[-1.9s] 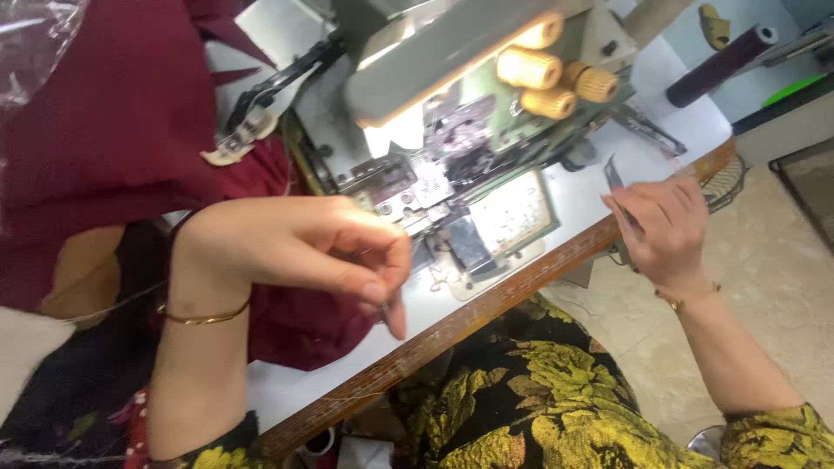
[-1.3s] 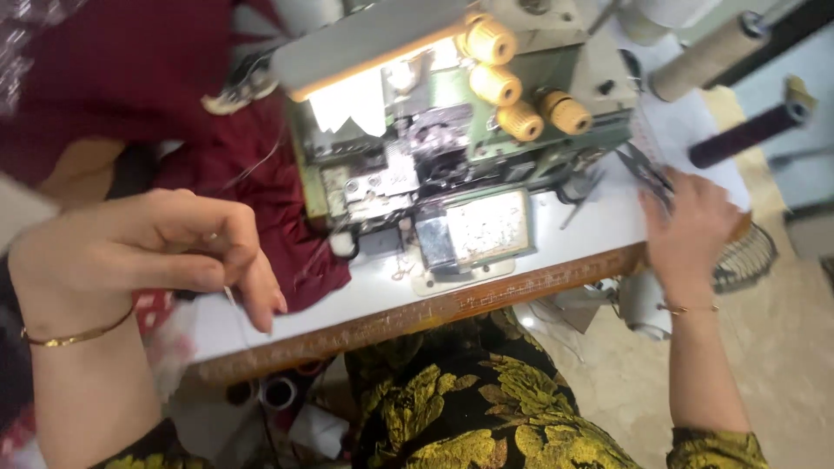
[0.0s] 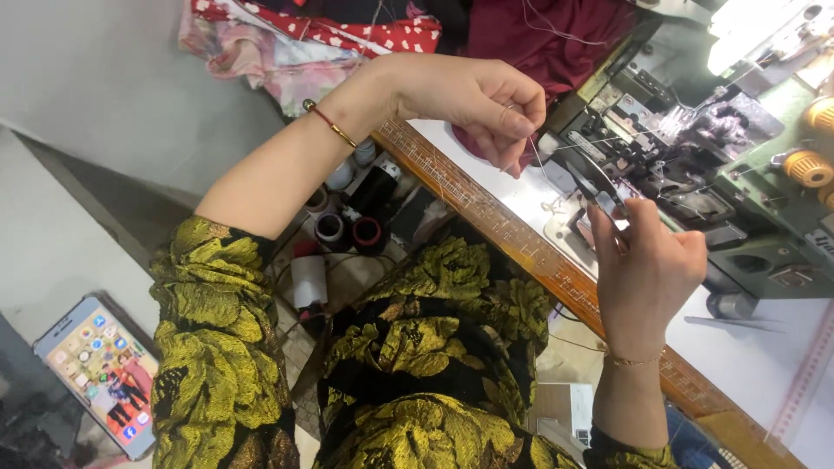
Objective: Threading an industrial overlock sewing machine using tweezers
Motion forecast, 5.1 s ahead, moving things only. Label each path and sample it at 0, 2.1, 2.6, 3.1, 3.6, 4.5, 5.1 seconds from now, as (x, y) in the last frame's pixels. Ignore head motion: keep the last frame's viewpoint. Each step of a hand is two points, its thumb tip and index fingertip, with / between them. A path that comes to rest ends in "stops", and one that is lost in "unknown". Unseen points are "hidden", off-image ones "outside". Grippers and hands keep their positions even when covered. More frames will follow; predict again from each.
metal thread snips: (598, 190) (392, 226) (404, 236) (608, 306) (792, 392) (770, 339) (767, 327)
white sewing thread: (536, 150) hidden hidden hidden (668, 102) (660, 76) (651, 65)
left hand: (537, 138)/(522, 134) outside unknown
right hand: (584, 205)/(621, 226) (388, 241)/(400, 235) (400, 249)/(410, 246) (620, 315)/(615, 305) (785, 394)/(805, 393) (788, 356)/(791, 350) outside

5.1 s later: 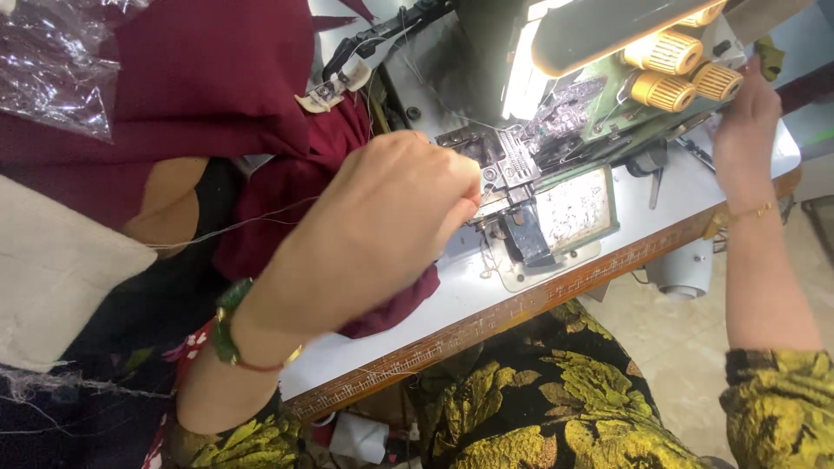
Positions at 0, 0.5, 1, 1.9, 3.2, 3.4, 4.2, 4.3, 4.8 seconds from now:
curved metal tweezers: (655, 185) (655, 185) (655, 185) (655, 185) (655, 185) (655, 185) (693, 159) (705, 171) (705, 175)
white sewing thread: (480, 163) (482, 155) (485, 143) (496, 134) stops
left hand: (465, 193)/(437, 232) (465, 194)/(429, 207) (461, 171)/(433, 183) (471, 147)/(452, 167) (485, 141)/(458, 166) (479, 137)/(451, 160) (480, 142)/(469, 156) (484, 144)/(467, 162) (487, 143)/(469, 152)
right hand: (754, 62)/(723, 87) outside/(730, 40) (722, 6)/(703, 37) (711, 28)/(699, 19) (688, 147)/(702, 148) (669, 179)/(676, 170) (722, 184)/(715, 180) (760, 180)/(750, 180) (702, 163)/(700, 172)

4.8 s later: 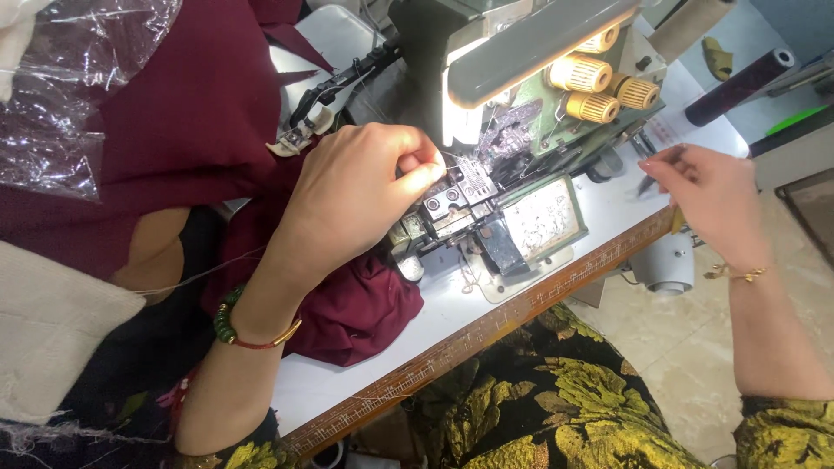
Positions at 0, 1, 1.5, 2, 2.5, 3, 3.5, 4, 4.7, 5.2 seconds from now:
curved metal tweezers: (655, 175) (618, 217) (535, 225) (546, 189) (499, 197) (494, 196) (487, 195) (438, 199) (455, 207) (443, 232)
left hand: (439, 167)/(426, 177) (437, 172)/(433, 180) (434, 172)/(430, 180) (434, 173)/(430, 179) (431, 175)/(428, 193) (427, 175)/(416, 199) (424, 175)/(424, 196) (425, 175)/(422, 193) (421, 175)/(410, 194) (420, 172)/(404, 194)
right hand: (649, 164)/(650, 172) (633, 219)/(635, 195) (563, 221)/(572, 207) (554, 192)/(584, 173) (520, 183)/(539, 174) (517, 177)/(534, 170) (513, 178)/(536, 178) (497, 182)/(518, 185) (518, 179)/(546, 172) (530, 185)/(529, 216)

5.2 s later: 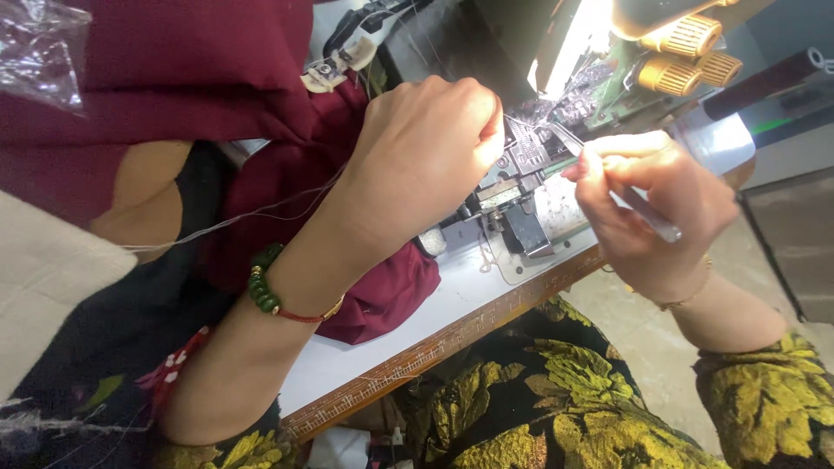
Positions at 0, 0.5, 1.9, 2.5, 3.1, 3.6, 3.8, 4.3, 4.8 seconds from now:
curved metal tweezers: (615, 182) (628, 194) (604, 186) (594, 173) (596, 162) (605, 150) (613, 144) (639, 148) (710, 209)
white sewing thread: (513, 120) (527, 125) (521, 122) (522, 121) (528, 119) (531, 116) (530, 115) (525, 118) (549, 146)
left hand: (469, 126)/(452, 149) (483, 136)/(467, 157) (484, 139)/(463, 157) (478, 133)/(475, 152) (484, 125)/(486, 140) (487, 126)/(484, 137) (485, 126)/(482, 137) (477, 134)/(471, 143) (542, 179)/(490, 170)
right hand: (597, 152)/(590, 187) (607, 158)/(603, 208) (581, 151)/(571, 185) (572, 151)/(590, 182) (571, 141)/(580, 150) (577, 129)/(585, 145) (581, 134)/(597, 150) (596, 134)/(626, 150) (675, 210)/(718, 198)

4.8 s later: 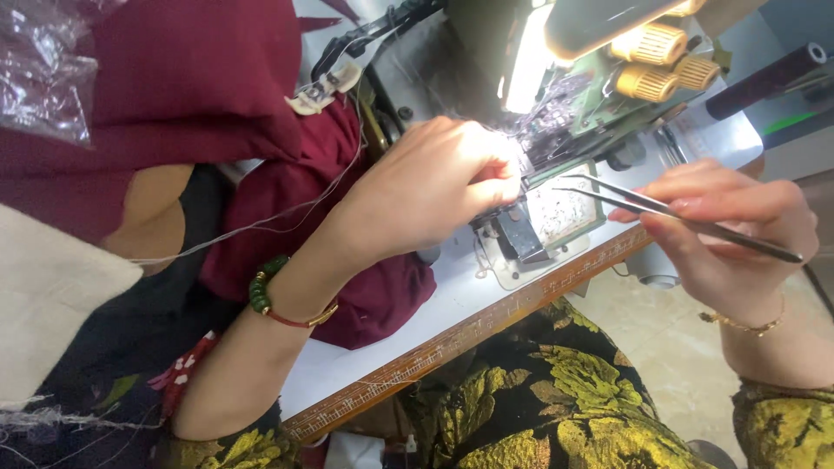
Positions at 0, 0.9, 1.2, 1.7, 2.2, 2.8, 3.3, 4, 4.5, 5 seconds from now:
curved metal tweezers: (678, 219) (662, 225) (657, 227) (641, 222) (677, 221) (638, 219) (630, 233) (615, 224) (671, 253) (684, 213)
white sewing thread: (519, 163) (546, 191) (569, 223) (546, 226) (507, 152) (495, 162) (530, 168) (534, 160) (553, 194) (597, 184)
left hand: (517, 193)/(462, 187) (552, 195)/(529, 208) (567, 237)/(552, 254) (542, 251)/(518, 263) (511, 216)/(482, 207) (485, 167)/(478, 160) (510, 204)/(535, 167) (500, 172)/(520, 165) (547, 209)/(524, 217) (591, 200)/(585, 214)
right hand: (646, 220)/(684, 208) (710, 237)/(647, 232) (716, 244)/(642, 233) (715, 206)/(646, 224) (675, 228)/(669, 216) (609, 222)/(637, 209) (609, 232)/(629, 233) (609, 232)/(621, 232) (663, 260)/(686, 249) (675, 216)/(683, 200)

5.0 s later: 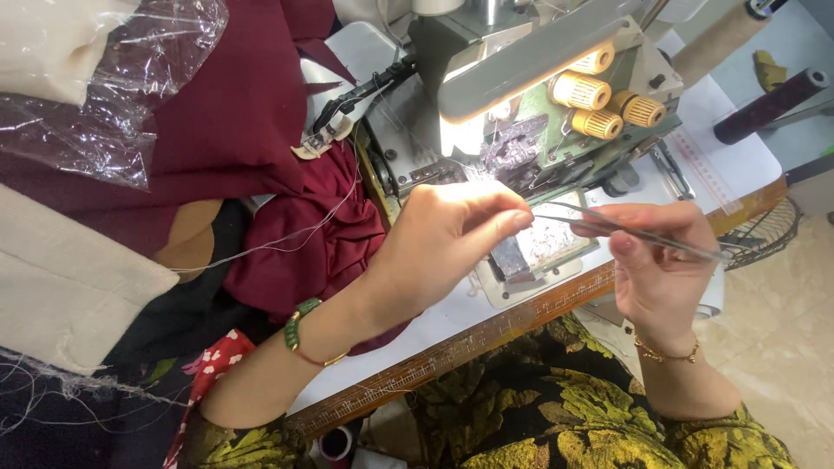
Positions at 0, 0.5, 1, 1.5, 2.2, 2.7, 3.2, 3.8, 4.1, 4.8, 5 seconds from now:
curved metal tweezers: (632, 233) (605, 256) (583, 252) (587, 259) (591, 258) (544, 246) (555, 246) (540, 243) (545, 252) (533, 274) (530, 272)
white sewing thread: (533, 208) (536, 201) (515, 190) (492, 186) (509, 188) (482, 178) (496, 175) (483, 173) (482, 173) (485, 169) (476, 167)
left hand: (527, 221)/(527, 233) (507, 186)/(529, 188) (506, 186)/(531, 187) (450, 175)/(432, 196) (479, 249)/(501, 185) (472, 249)/(450, 247) (470, 266)/(467, 214) (473, 263)/(459, 234) (512, 234)/(488, 265) (511, 261)/(504, 266) (511, 261)/(499, 265)
right hand: (621, 236)/(634, 222) (566, 242)/(595, 243) (557, 238)/(579, 248) (562, 243)/(583, 253) (569, 240)/(596, 251) (520, 220)/(536, 236) (530, 220)/(544, 231) (517, 220)/(532, 229) (529, 238)/(546, 251) (633, 326)/(631, 270) (744, 83)/(733, 62)

